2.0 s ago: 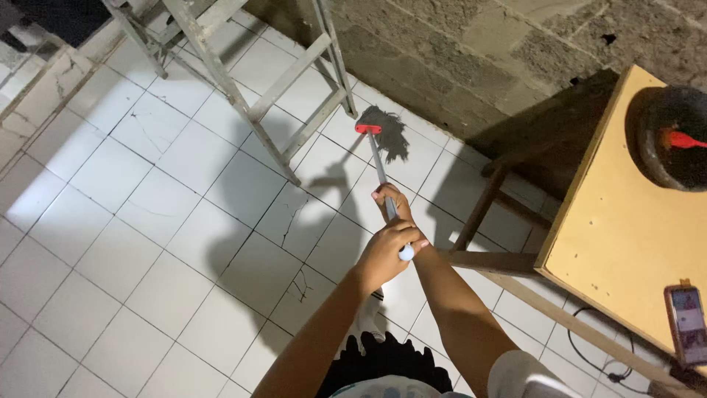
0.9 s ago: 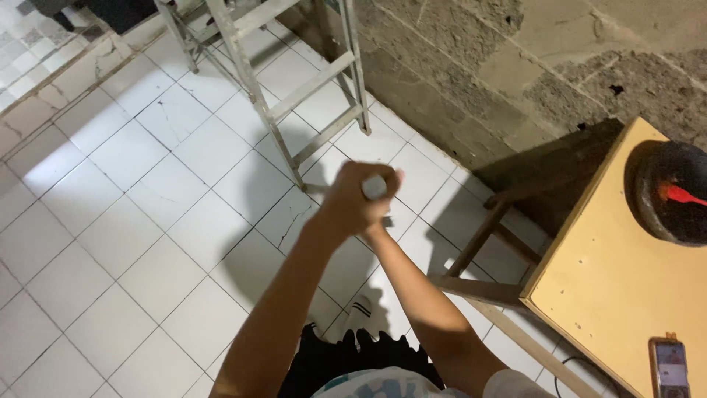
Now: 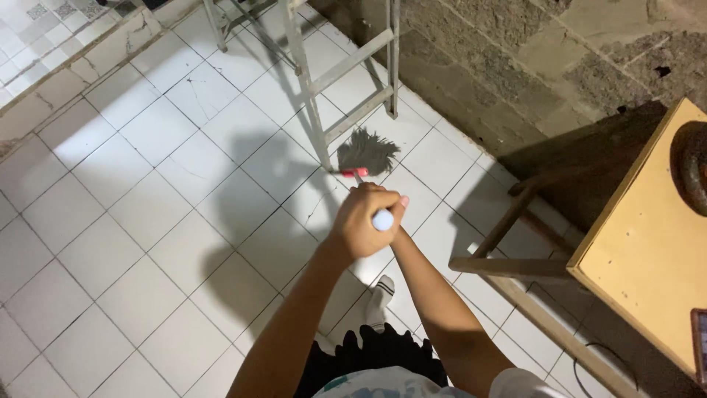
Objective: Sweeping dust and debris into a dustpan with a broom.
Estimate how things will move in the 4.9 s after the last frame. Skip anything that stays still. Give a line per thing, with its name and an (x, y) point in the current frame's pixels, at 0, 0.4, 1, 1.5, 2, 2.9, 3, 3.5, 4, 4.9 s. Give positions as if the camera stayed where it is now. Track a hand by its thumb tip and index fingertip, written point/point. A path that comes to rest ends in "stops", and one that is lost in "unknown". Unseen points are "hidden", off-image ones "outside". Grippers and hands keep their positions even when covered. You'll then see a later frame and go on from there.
mop with gray handle and red head: (360, 180) (289, 246) (220, 246) (179, 159) (161, 115) (113, 64) (103, 55) (138, 15) (216, 8) (99, 12)
left hand: (406, 201)/(390, 214) (280, 223)/(262, 253) (187, 267)/(177, 279) (156, 169)/(143, 181) (105, 73)/(100, 90) (34, 48)/(28, 58) (30, 45)/(24, 52) (72, 14)/(67, 26) (176, 42)/(170, 42) outside
right hand: (371, 195)/(362, 190) (280, 233)/(286, 236) (224, 239)/(231, 242) (191, 174)/(202, 181) (180, 131)/(184, 132) (152, 88)/(160, 104) (139, 83)/(148, 98) (149, 54)/(152, 59) (216, 49)/(219, 51) (125, 47)/(129, 54)

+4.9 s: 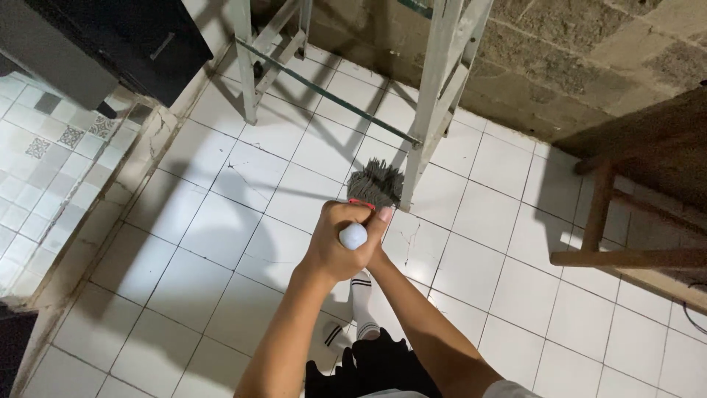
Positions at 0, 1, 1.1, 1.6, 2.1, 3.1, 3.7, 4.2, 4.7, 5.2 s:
mop with gray handle and red head: (361, 208) (349, 118) (343, 121) (313, 146) (264, 106) (212, 85) (184, 86) (207, 70) (181, 93) (65, 117)
left hand: (387, 212)/(358, 240) (371, 166)/(365, 171) (365, 166)/(358, 172) (333, 132)/(317, 159) (267, 85)/(254, 107) (214, 104)/(200, 128) (161, 60)/(143, 83) (224, 117)/(213, 123) (176, 137)/(156, 149) (71, 129)/(49, 154)
right hand: (339, 215)/(346, 221) (338, 152)/(347, 153) (335, 153)/(335, 151) (303, 185)/(313, 183) (278, 130)/(280, 132) (220, 119)/(225, 112) (207, 122)/(212, 124) (216, 105)/(215, 92) (198, 129)/(198, 124) (91, 152)/(104, 150)

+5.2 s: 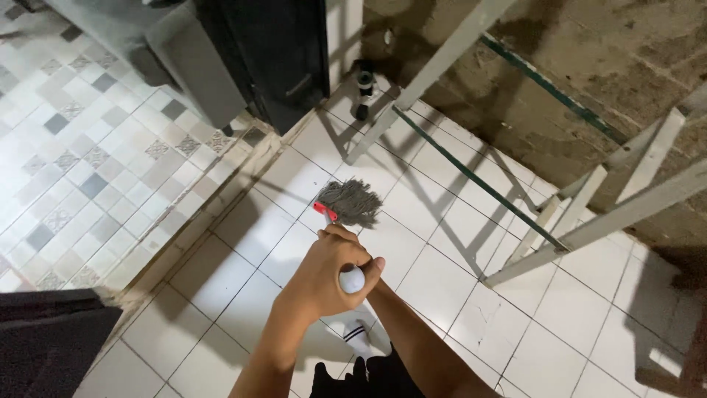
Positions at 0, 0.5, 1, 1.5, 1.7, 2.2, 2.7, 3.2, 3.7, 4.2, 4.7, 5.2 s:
mop with gray handle and red head: (331, 222) (283, 186) (281, 114) (268, 77) (239, 82) (183, 80) (234, 71) (225, 65) (240, 61) (231, 60) (146, 69) (67, 101)
left hand: (379, 265)/(351, 284) (319, 205)/(309, 222) (297, 151)/(285, 158) (274, 107)/(268, 114) (232, 81)/(228, 95) (173, 39)/(156, 58) (214, 89)/(204, 95) (184, 76)/(168, 88) (202, 72)/(196, 78) (194, 64)/(190, 70) (108, 27)/(110, 32) outside
right hand: (320, 243)/(327, 240) (284, 204)/(289, 199) (285, 136)/(292, 139) (265, 109)/(275, 113) (244, 115)/(249, 120) (201, 117)/(200, 117) (241, 107)/(252, 113) (230, 94)/(235, 101) (253, 86)/(255, 90) (238, 87)/(244, 94) (153, 96)/(161, 95) (98, 138)/(100, 115)

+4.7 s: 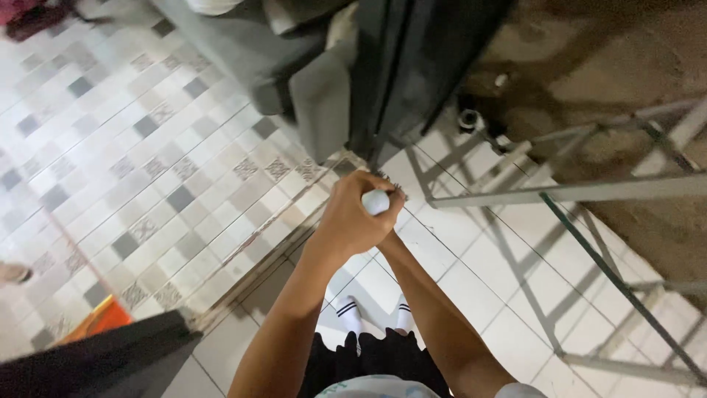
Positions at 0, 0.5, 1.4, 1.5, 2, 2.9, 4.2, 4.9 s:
mop with gray handle and red head: (377, 201) (292, 230) (208, 143) (200, 130) (48, 101) outside outside outside
left hand: (400, 199)/(389, 194) (282, 210)/(281, 223) (175, 120)/(163, 111) (161, 120)/(141, 113) (108, 115)/(124, 116) outside outside outside
right hand: (348, 203)/(352, 198) (282, 239)/(285, 212) (213, 154)/(227, 160) (157, 112)/(181, 120) outside outside outside outside

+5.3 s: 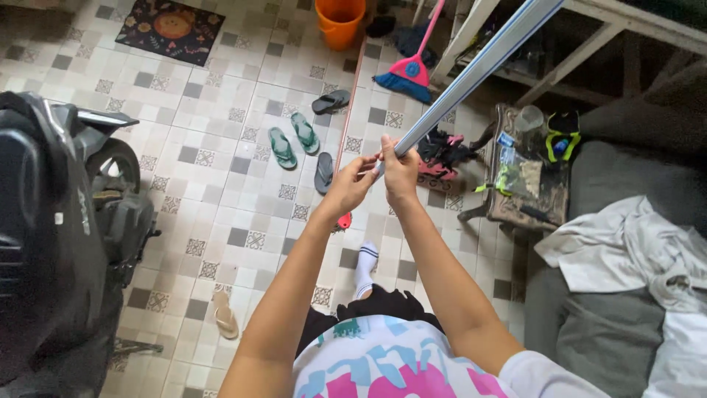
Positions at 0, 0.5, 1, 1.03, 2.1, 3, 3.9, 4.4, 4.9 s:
mop with gray handle and red head: (402, 147) (430, 68) outside outside outside outside outside outside outside
left hand: (376, 171)/(377, 159) (402, 92)/(400, 83) outside outside outside outside outside outside outside
right hand: (385, 138)/(384, 151) (416, 57)/(418, 66) outside outside outside outside outside outside outside

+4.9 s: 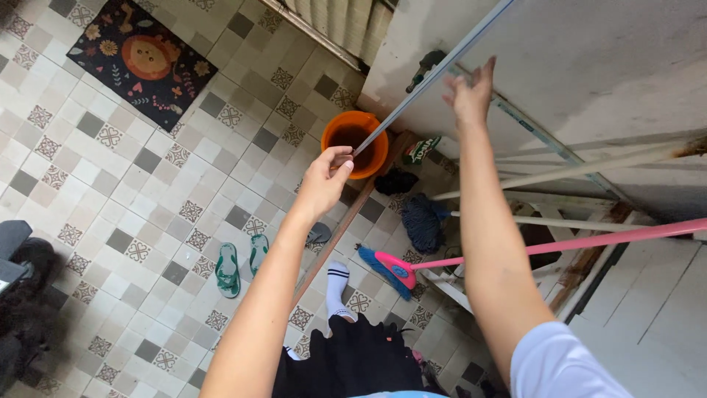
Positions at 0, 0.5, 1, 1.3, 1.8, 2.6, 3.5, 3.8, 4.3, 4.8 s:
left hand: (349, 164)/(350, 149) (235, 202)/(234, 182) outside outside outside outside outside outside outside outside
right hand: (462, 77)/(496, 53) (291, 131)/(282, 122) outside outside outside outside outside outside outside outside

